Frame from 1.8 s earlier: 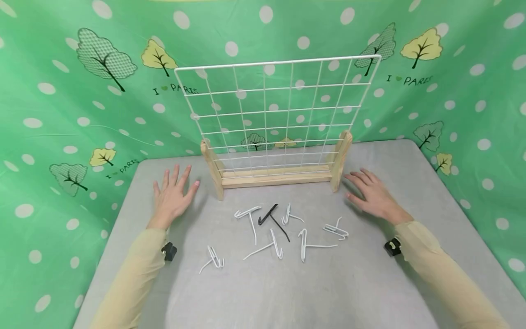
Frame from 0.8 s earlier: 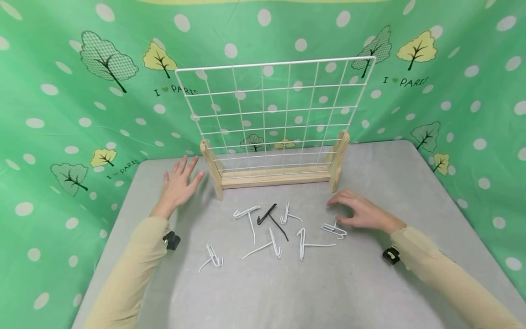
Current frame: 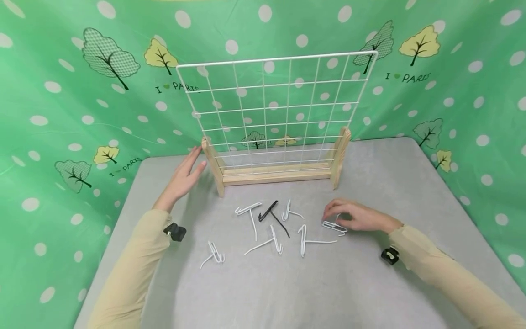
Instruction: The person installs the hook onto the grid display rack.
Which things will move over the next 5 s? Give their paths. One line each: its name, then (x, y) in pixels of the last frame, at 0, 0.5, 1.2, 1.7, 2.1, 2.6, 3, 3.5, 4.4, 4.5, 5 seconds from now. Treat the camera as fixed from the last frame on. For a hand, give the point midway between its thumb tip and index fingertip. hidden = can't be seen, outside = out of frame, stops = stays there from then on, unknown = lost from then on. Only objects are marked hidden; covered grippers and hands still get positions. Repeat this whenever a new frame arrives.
short white wire hook: (334, 228) (338, 232) (340, 235) (340, 227) (338, 221) (331, 208) (330, 197) (329, 187) (331, 174) (333, 171) (336, 171)
left hand: (198, 152) (198, 149) (199, 138) stops
right hand: (329, 223) (330, 225) (334, 227) (342, 221) (344, 215) (339, 209) (335, 203) (335, 193) (336, 180) (337, 178) (341, 178)

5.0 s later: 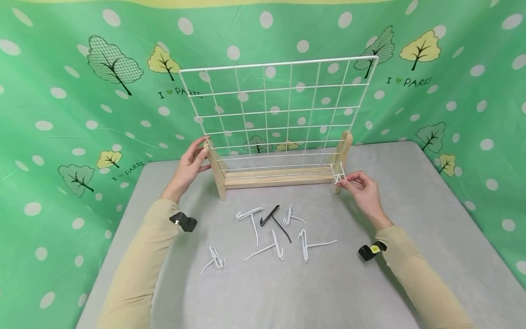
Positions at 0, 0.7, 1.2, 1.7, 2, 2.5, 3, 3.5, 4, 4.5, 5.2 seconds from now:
short white wire hook: (338, 175) (343, 160) (342, 145) (344, 136) (340, 138) (334, 148) (324, 153) (318, 156) (316, 160) stops
right hand: (343, 181) (347, 165) (347, 151) (346, 143) (342, 145) (336, 154) (327, 159) (320, 163) (317, 167) (315, 172) (310, 184)

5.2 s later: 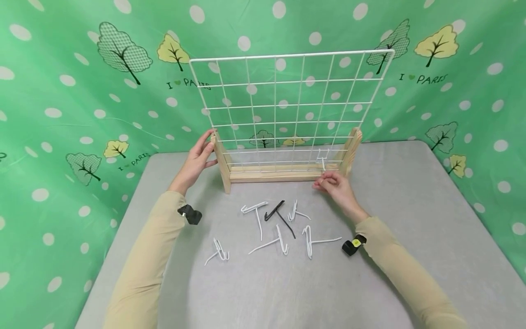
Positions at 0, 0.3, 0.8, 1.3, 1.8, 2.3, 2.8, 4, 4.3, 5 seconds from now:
long white wire hook: (313, 241) (313, 241) (313, 241) (313, 241) (312, 243) (312, 241) (312, 224) (317, 209) (319, 202) (318, 191)
right hand: (317, 181) (312, 189) (309, 210) (312, 230) (314, 245) (314, 243) (315, 225) (325, 204) (328, 198) (329, 187)

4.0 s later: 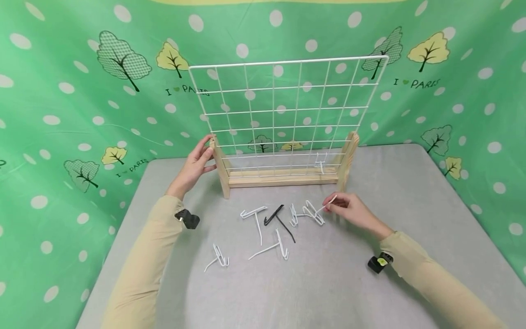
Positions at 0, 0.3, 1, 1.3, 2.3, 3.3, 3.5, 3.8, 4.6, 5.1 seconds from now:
long white wire hook: (316, 212) (318, 205) (317, 194) (318, 190) (324, 179) (338, 162) (341, 158) (347, 153) (349, 141) (356, 128)
right hand: (324, 207) (327, 201) (327, 190) (328, 186) (338, 174) (355, 155) (358, 152) (365, 147) (367, 133) (376, 120)

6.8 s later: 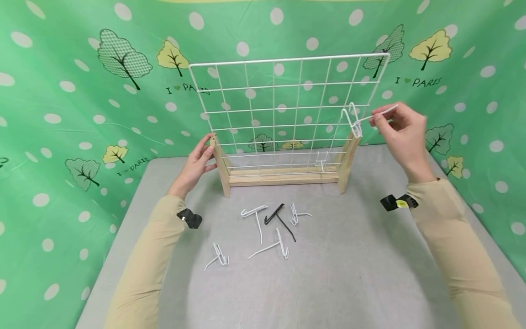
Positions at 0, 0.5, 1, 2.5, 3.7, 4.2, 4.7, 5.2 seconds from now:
right hand: (375, 112) (384, 106) (373, 111) (357, 138) (332, 174) (317, 185) (301, 198) (290, 212)

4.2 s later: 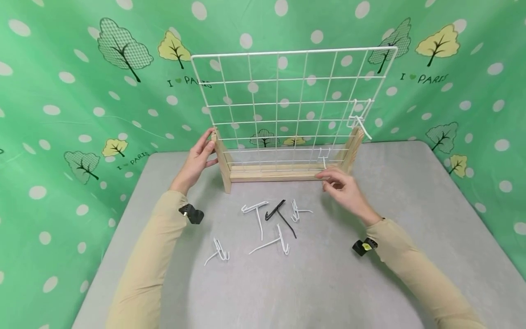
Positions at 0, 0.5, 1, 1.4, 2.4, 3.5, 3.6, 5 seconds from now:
short white wire hook: (298, 211) (298, 211) (298, 211) (296, 214) (296, 212) (297, 193) (297, 191) (300, 176)
right hand: (319, 182) (303, 195) (292, 209) (293, 213) (294, 210) (298, 192) (298, 190) (301, 176)

